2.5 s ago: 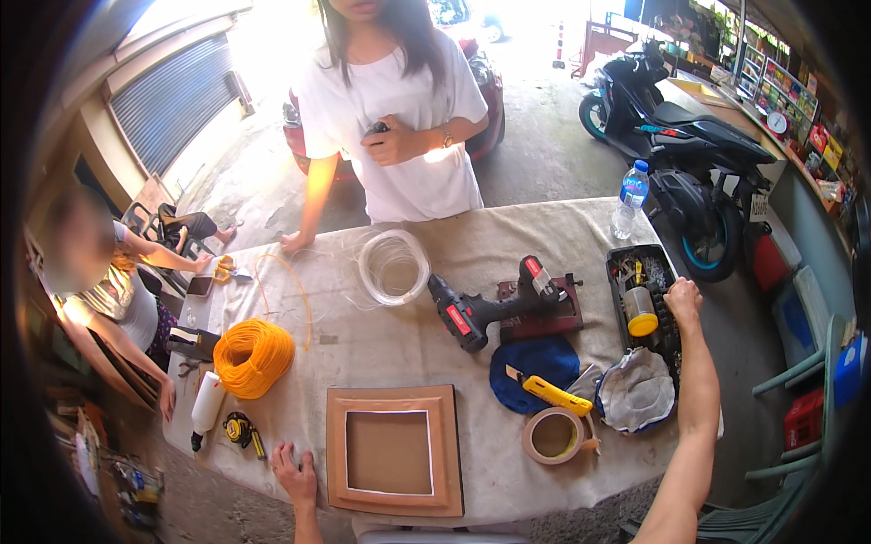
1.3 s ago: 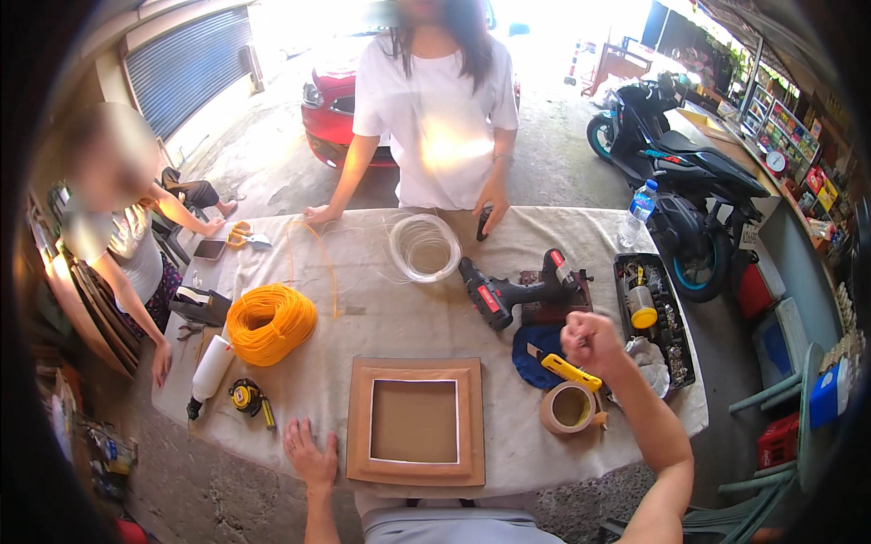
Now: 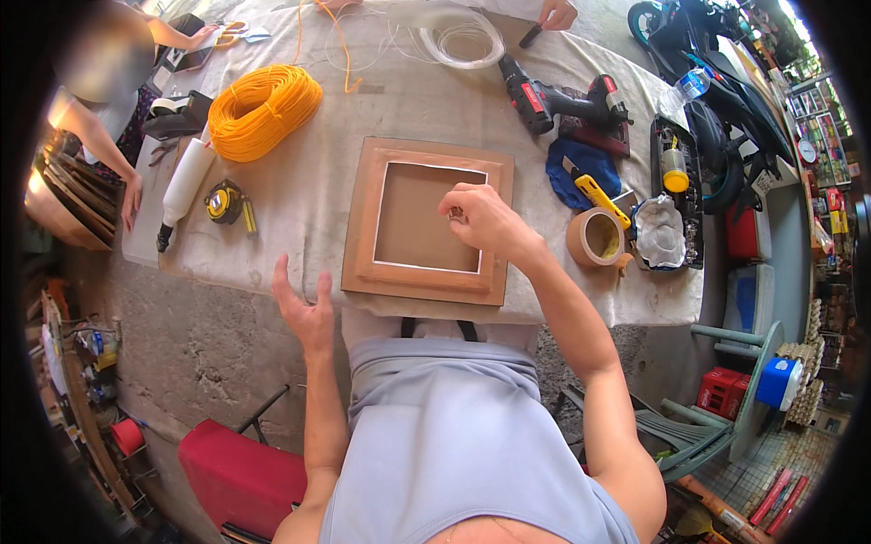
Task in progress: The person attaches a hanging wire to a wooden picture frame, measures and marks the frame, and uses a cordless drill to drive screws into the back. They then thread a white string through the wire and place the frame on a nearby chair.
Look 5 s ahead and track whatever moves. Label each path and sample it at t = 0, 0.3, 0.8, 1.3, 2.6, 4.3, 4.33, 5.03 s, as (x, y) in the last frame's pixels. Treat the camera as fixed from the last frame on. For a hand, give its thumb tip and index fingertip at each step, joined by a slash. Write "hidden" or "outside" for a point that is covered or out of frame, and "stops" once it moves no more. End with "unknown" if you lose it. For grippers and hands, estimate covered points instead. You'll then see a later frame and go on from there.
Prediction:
small metal triangle hanger: hidden (459, 211) (448, 221) (436, 232) (416, 261) hidden hidden (423, 295)
small silver screw: hidden (430, 228) hidden hidden (406, 262) hidden hidden hidden
left hand: (326, 273)/(288, 254) (397, 250)/(378, 216) (420, 244)/(426, 240) (427, 240)/(424, 233) (401, 269)/(397, 254) (414, 289)/(413, 281) (412, 286)/(411, 277) (419, 303)/(420, 276)
right hand: (459, 218)/(448, 211) (479, 217)/(462, 201) (468, 222)/(466, 221) (442, 236)/(437, 228) (432, 265)/(411, 244) (423, 295)/(405, 291) (420, 293)/(404, 291) (559, 112)/(553, 91)

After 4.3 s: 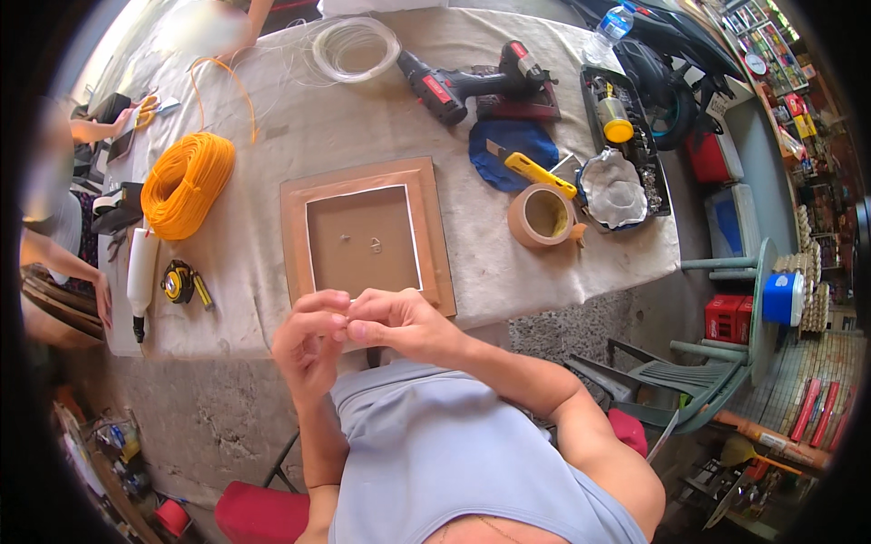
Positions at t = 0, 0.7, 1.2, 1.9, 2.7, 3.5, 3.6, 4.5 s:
black and red cordless drill: (470, 84) (476, 75) (621, 184) (552, 332) (534, 356) (524, 362) (525, 363) (538, 351)
small metal triangle hanger: hidden (373, 321) (386, 316) (403, 311) hidden hidden hidden (412, 312)
left hand: (345, 325)/(340, 318) (372, 328)/(365, 303) (399, 313)/(401, 292) (395, 309)/(402, 294) (402, 313)/(405, 307) stops
right hand: (353, 331)/(340, 331) (472, 89)/(462, 69) (601, 215)/(598, 167) (543, 369)/(540, 336) (537, 383)/(520, 330) (538, 374)/(503, 323) (538, 374)/(507, 325) (549, 377)/(525, 320)

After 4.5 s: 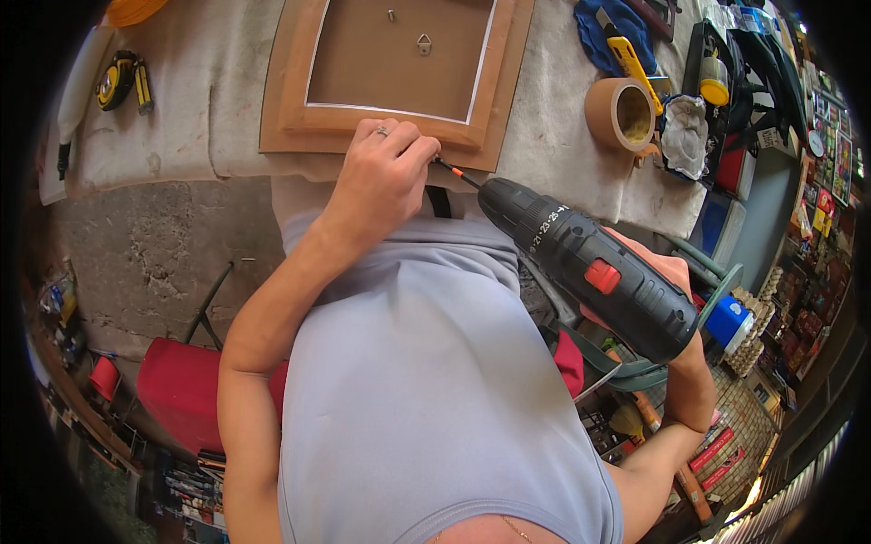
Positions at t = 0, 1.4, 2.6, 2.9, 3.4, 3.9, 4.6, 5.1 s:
black and red cordless drill: (602, 276) (596, 276) (593, 274) (591, 279) (590, 281) (589, 280) (581, 286) (575, 241)
right hand: (601, 312)/(596, 230) (599, 309)/(593, 233) (593, 301)/(586, 221) (591, 301)/(580, 215) (590, 316)/(577, 205) (585, 322)/(568, 204) (595, 306)/(559, 195) (593, 259)/(573, 218)

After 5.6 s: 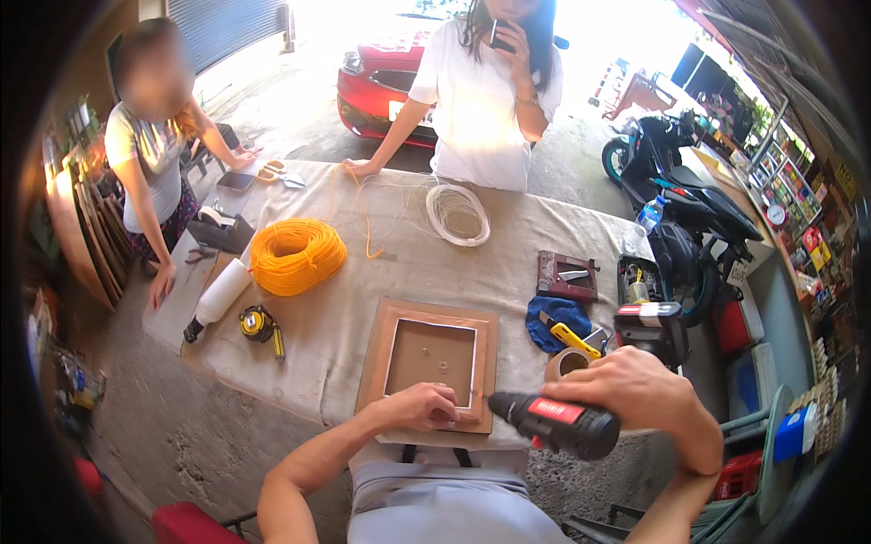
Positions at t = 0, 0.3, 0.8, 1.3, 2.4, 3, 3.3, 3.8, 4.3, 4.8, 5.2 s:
black and red cordless drill: (585, 405) (601, 360) (567, 368) (562, 376) (549, 387) (549, 387) (549, 387) (549, 387) (549, 387) (545, 393) (542, 390)
small metal triangle hanger: (444, 367) hidden hidden hidden hidden (424, 378) (428, 374) (435, 387) (448, 349) (458, 321) (455, 321)
left hand: (448, 425)/(457, 421) (449, 379)/(461, 368) (441, 377)/(450, 372) (433, 380)/(436, 378) (402, 385)/(401, 380) (419, 378)/(419, 369) (424, 374)/(425, 368) (432, 394)/(434, 384) (408, 359)/(409, 352) (453, 320)/(452, 317) (453, 318)/(451, 317)
right hand: (587, 416)/(555, 392) (584, 371)/(589, 330) (561, 378)/(559, 347) (563, 393)/(551, 355) (445, 352)/(446, 349) (428, 383)/(426, 375) (432, 382)/(431, 373) (440, 392)/(441, 386) (561, 372)/(556, 349) (558, 415)/(552, 370) (554, 409)/(554, 371)

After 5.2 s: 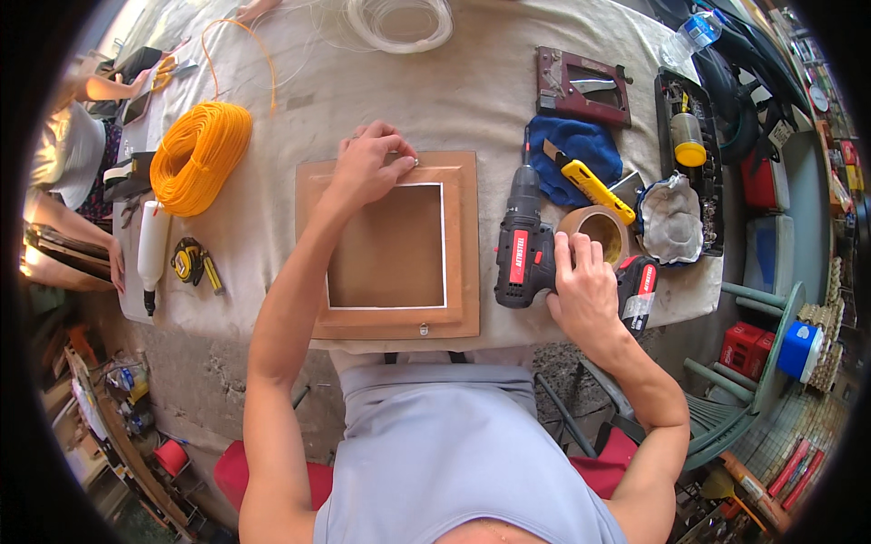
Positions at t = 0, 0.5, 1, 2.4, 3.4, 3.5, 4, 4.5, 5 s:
black and red cordless drill: (547, 261) (639, 209) (574, 209) (513, 109) (486, 88) (490, 86) (478, 85) (486, 99) (483, 100)
small metal triangle hanger: (415, 162) (423, 156) hidden hidden (434, 159) (434, 159) hidden hidden hidden
left hand: (408, 162)/(407, 160) (414, 159)/(408, 159) (417, 160)/(411, 160) (418, 160)/(410, 161) (426, 167)/(413, 159) (425, 168)/(414, 157) (429, 166)/(418, 152) stops
right hand: (563, 288)/(564, 235) (625, 264)/(624, 214) (559, 247)/(556, 209) (555, 152)/(530, 100) (539, 130)/(514, 96) (545, 134)/(516, 97) (532, 133)/(504, 89) (536, 137)/(512, 95) (536, 141)/(500, 81)

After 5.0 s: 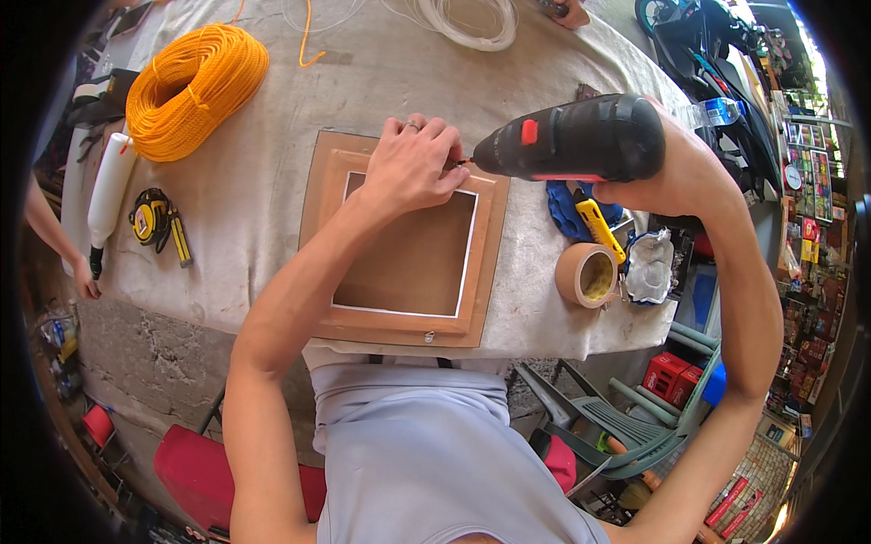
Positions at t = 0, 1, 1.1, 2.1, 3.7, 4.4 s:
black and red cordless drill: (585, 146) (611, 171) (617, 177) (617, 213) (696, 517) (696, 517)
left hand: (460, 173)/(447, 154) (450, 173)/(445, 165) (450, 172)/(445, 165) (422, 81)/(420, 52) unknown
right hand: (608, 194)/(592, 128) (601, 167)/(566, 115) (600, 165)/(566, 115) (587, 204)/(583, 157) (350, 50)/outside (578, 366)/(495, 191)

